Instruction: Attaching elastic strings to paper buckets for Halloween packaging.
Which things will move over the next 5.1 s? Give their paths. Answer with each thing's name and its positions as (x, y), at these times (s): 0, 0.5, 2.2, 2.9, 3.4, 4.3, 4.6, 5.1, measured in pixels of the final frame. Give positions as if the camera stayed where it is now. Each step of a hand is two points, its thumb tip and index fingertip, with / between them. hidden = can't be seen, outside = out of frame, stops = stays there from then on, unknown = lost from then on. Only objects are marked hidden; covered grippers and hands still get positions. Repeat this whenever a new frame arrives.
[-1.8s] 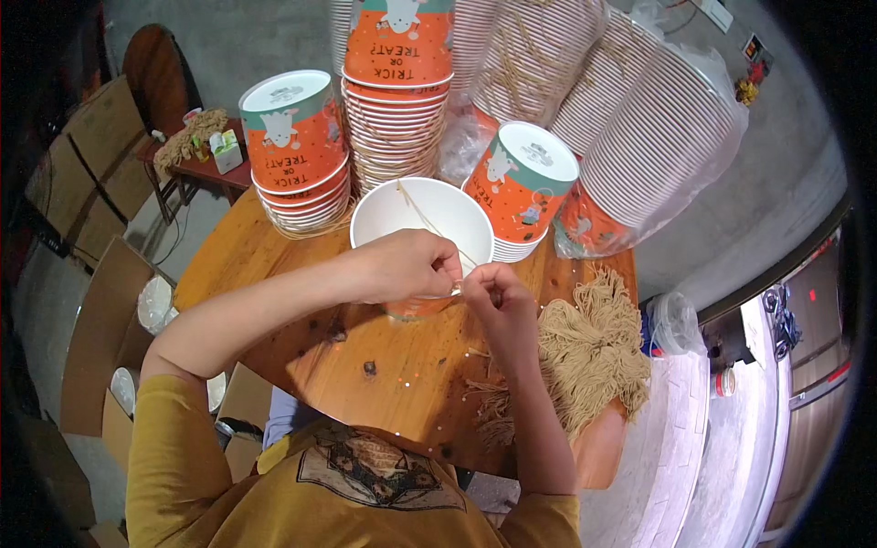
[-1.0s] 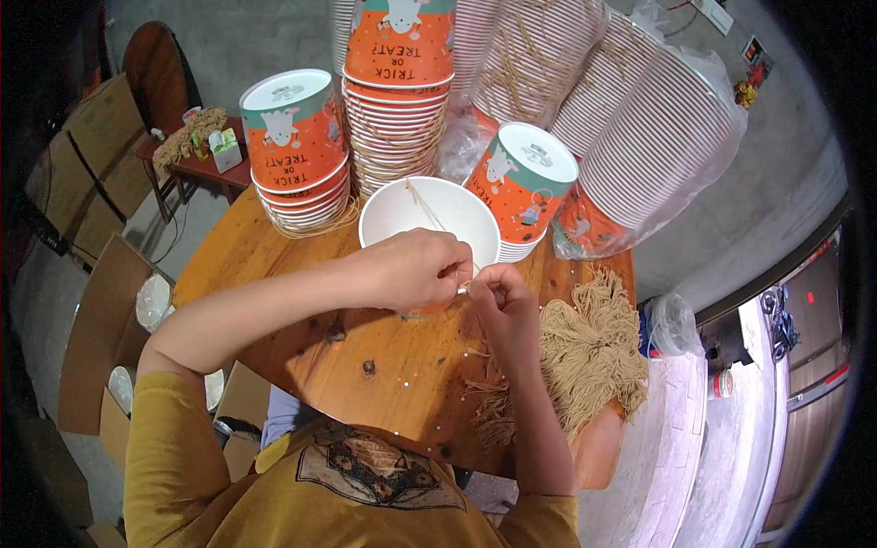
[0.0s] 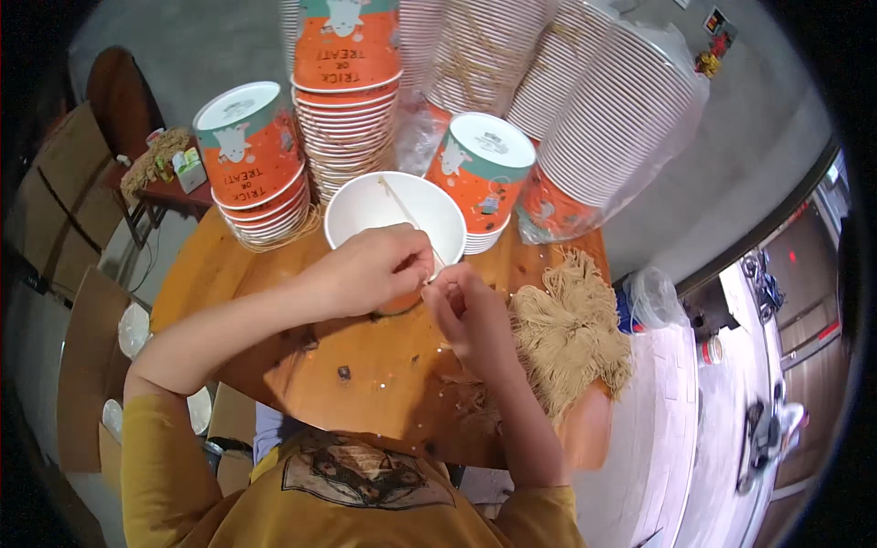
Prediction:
orange Halloween paper bucket: (395, 238) (402, 238) (413, 238) (412, 242) (413, 241) (413, 235) (409, 241) (418, 236)
left hand: (423, 272)/(418, 268) (424, 273)/(418, 269) (421, 275)/(420, 265) (425, 272)/(422, 268) (425, 274)/(434, 256) (433, 271)/(437, 269) (441, 278)/(432, 283) (445, 271)/(434, 269)
right hand: (427, 294)/(439, 292) (445, 276)/(448, 277) (456, 273)/(460, 267) (445, 279)/(444, 280) (444, 277)/(446, 280) (453, 271)/(445, 263) (463, 265)/(449, 261) (465, 265)/(459, 260)

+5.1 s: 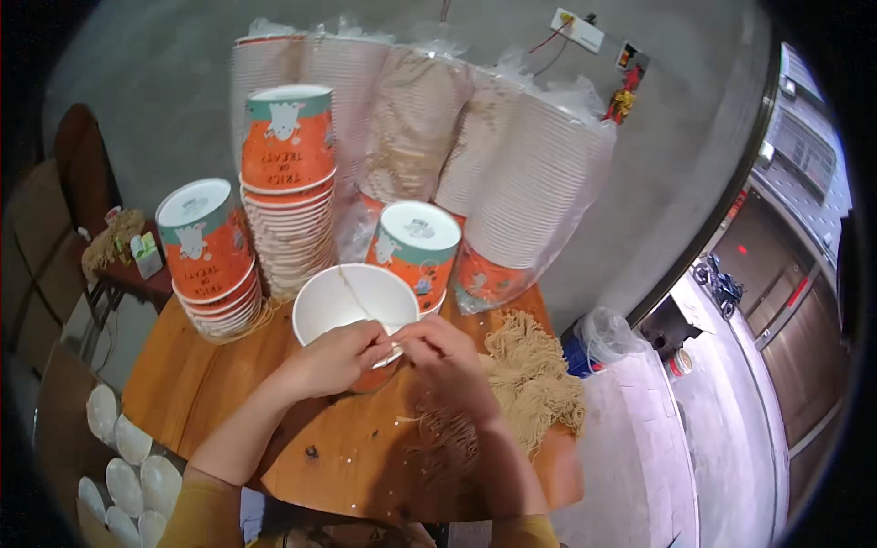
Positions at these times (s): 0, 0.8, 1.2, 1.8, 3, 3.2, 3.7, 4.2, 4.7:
tan elastic string: (369, 312) (360, 312) (371, 325) (388, 308) (385, 325) (383, 323) (379, 323) (379, 317) (380, 327)
left hand: (385, 350)/(376, 349) (391, 355)/(387, 357) (396, 367)/(388, 373) (389, 347)/(381, 355) (395, 340)/(393, 344) (390, 343)/(390, 345) (384, 349)/(385, 349) (371, 356)/(378, 347) (379, 353)/(389, 334)
right hand: (401, 342)/(396, 339) (408, 361)/(399, 352) (414, 333)/(405, 332) (404, 359)/(414, 355) (394, 354)/(392, 356) (390, 354)/(390, 353) (382, 359)/(385, 355) (384, 359)/(384, 353) (400, 342)/(402, 341)

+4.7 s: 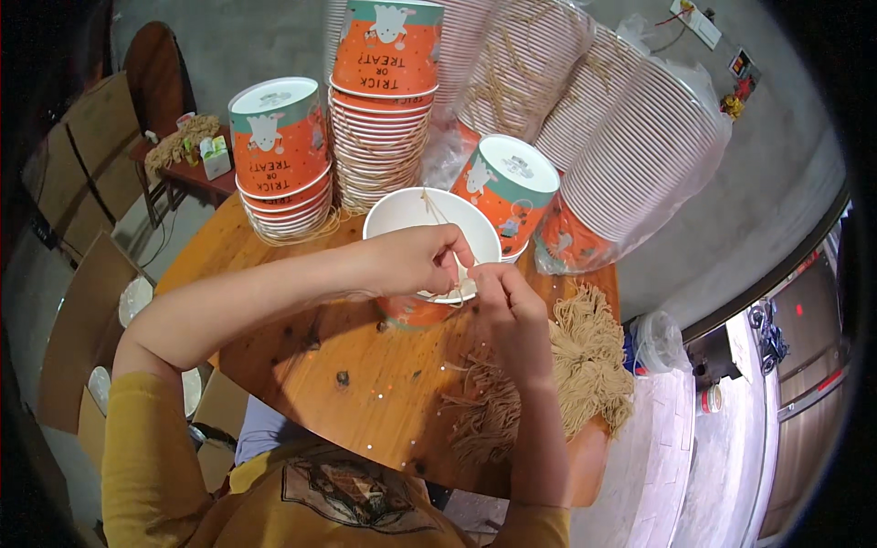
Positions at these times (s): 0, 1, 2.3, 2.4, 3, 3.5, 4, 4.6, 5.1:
orange Halloween paper bucket: (429, 256) (435, 259) (439, 259) (438, 259) (439, 256) (436, 257) (446, 261) (450, 263) (456, 264)
left hand: (449, 288)/(464, 271) (443, 297)/(441, 289) (449, 288)/(443, 285) (451, 289)/(444, 287) (446, 281)/(447, 259) (441, 282)/(442, 256) (447, 286)/(451, 259) (450, 283)/(452, 257) (456, 291)/(458, 269)
right hand: (475, 282)/(477, 282) (466, 296)/(474, 301) (465, 293)/(473, 301) (466, 292)/(473, 300) (468, 286)/(477, 284) (458, 294)/(463, 289) (464, 300)/(471, 295) (457, 300)/(467, 292) (479, 286)/(477, 295)

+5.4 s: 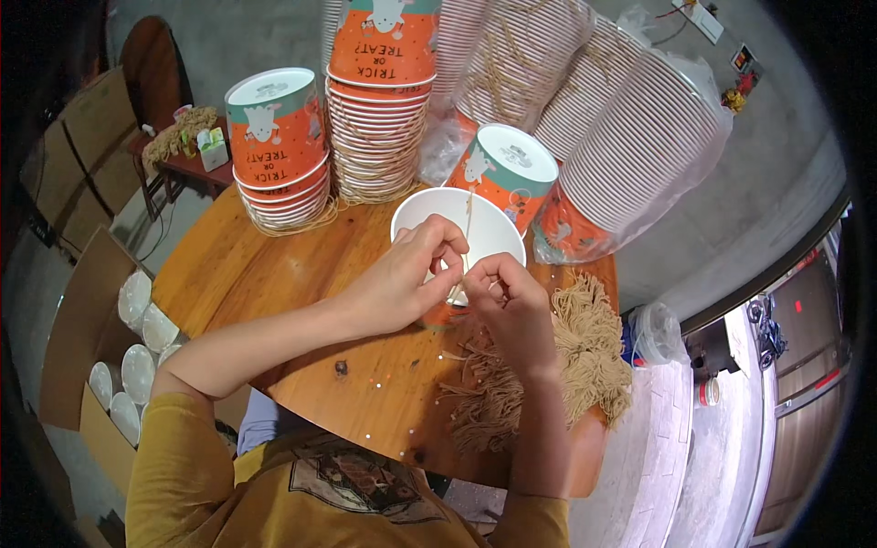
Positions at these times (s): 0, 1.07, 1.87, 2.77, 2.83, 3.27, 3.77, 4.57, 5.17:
orange Halloween paper bucket: (456, 253) (453, 253) (456, 255) (451, 253) (449, 253) (454, 256) (452, 281) (390, 265) (261, 85)
tan elastic string: (466, 255) (467, 254) (467, 255) (462, 258) (460, 258) (471, 260) (441, 267) (421, 280) hidden
left hand: (456, 275)/(455, 252) (432, 287)/(430, 283) (435, 285)/(432, 278) (433, 264)/(428, 260) (434, 264)/(429, 260) (432, 290)/(425, 277) (418, 282)/(413, 274) (328, 284)/(340, 268) (201, 72)/(209, 20)
right hand: (466, 284)/(476, 286) (465, 300)/(473, 294) (467, 300)/(471, 291) (461, 304)/(469, 298) (460, 304)/(468, 299) (494, 306)/(490, 289) (452, 269)/(453, 267) (431, 328)/(433, 314) (307, 108)/(301, 119)

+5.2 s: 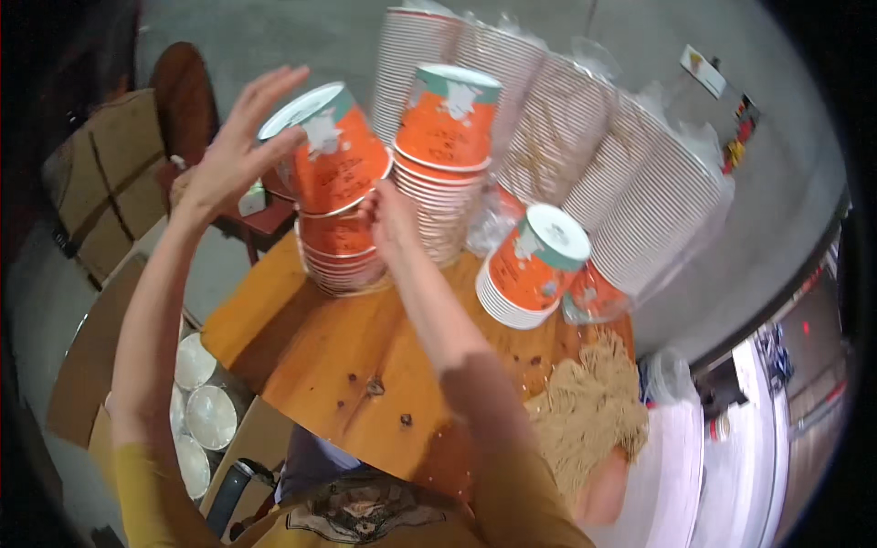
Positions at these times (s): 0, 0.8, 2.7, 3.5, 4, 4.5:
orange Halloween paper bucket: (329, 151) (337, 191) stops
orange Halloween paper bucket: (539, 258) (525, 252) (456, 318) stops
tan elastic string: hidden hidden hidden (556, 373) (521, 400) (445, 409)
left hand: (288, 135)/(295, 80) (494, 277)/(482, 252) (440, 369)/(478, 343) (480, 418)/(510, 400) (509, 414)/(511, 413) (433, 414)/(431, 402)
right hand: (371, 179)/(366, 190) (546, 238)/(555, 229) (567, 369)/(569, 367) (568, 367)/(572, 360) (532, 394)/(536, 390) (452, 413)/(457, 382)

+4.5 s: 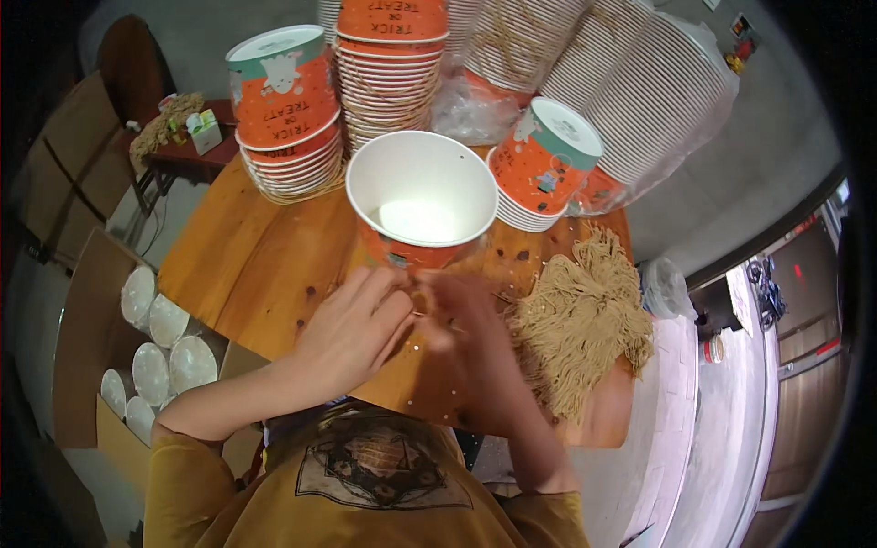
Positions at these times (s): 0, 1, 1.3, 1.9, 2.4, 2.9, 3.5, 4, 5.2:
orange Halloween paper bucket: (422, 201) (406, 200) (411, 202) (412, 203) (404, 204) (419, 200) (420, 201) (423, 204) (425, 208)
tan elastic string: (422, 316) (446, 263) (440, 262) (440, 258) (436, 253) (443, 233) (455, 235) (461, 227) (484, 226)
left hand: (408, 325)/(403, 309) (412, 249)/(434, 229) (420, 254)/(446, 232) (425, 254)/(443, 231) (428, 243)/(422, 242) (440, 233)/(450, 207) (447, 227)/(465, 157) (446, 229)/(452, 211) (470, 241)/(467, 249)
right hand: (431, 322)/(435, 282) (453, 286)/(463, 278) (444, 287)/(456, 281) (440, 276)/(453, 272) (440, 264)/(452, 259) (450, 237)/(454, 240) (465, 221)/(466, 218) (472, 223)/(477, 225) (488, 239)/(498, 238)

